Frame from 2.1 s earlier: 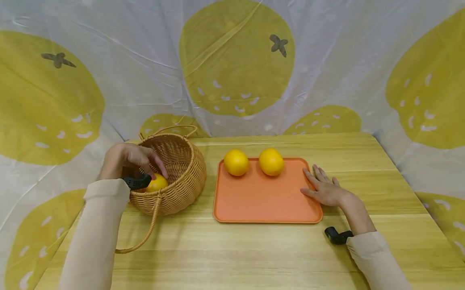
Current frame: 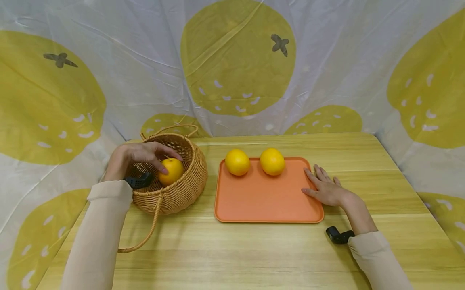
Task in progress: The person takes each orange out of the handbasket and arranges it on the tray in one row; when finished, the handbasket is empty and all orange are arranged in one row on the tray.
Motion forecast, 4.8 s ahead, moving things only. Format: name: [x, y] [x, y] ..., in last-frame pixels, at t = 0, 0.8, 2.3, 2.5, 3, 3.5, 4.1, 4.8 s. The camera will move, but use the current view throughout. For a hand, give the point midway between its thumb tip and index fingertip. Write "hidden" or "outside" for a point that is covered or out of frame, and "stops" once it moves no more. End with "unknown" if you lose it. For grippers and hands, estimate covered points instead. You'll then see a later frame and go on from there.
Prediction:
orange: [171, 172] [173, 171] [168, 161] [164, 153] [194, 128] [279, 150] [306, 161] [289, 158]
orange: [272, 162] [272, 162] [272, 162] [272, 162] [272, 162] [272, 162] [271, 161] [257, 160]
left hand: [169, 167] [172, 165] [170, 157] [167, 148] [194, 119] [281, 140] [306, 150] [288, 151]

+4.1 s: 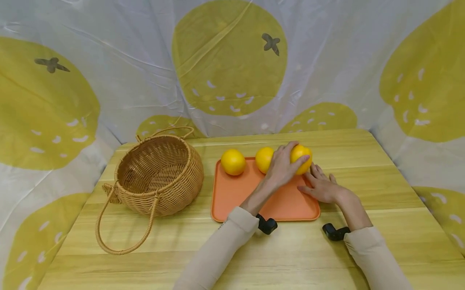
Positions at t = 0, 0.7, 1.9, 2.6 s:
orange: [300, 160] [284, 157] [280, 157] hidden
orange: [266, 160] [252, 159] stops
left hand: [300, 149] [283, 149] [278, 149] unknown

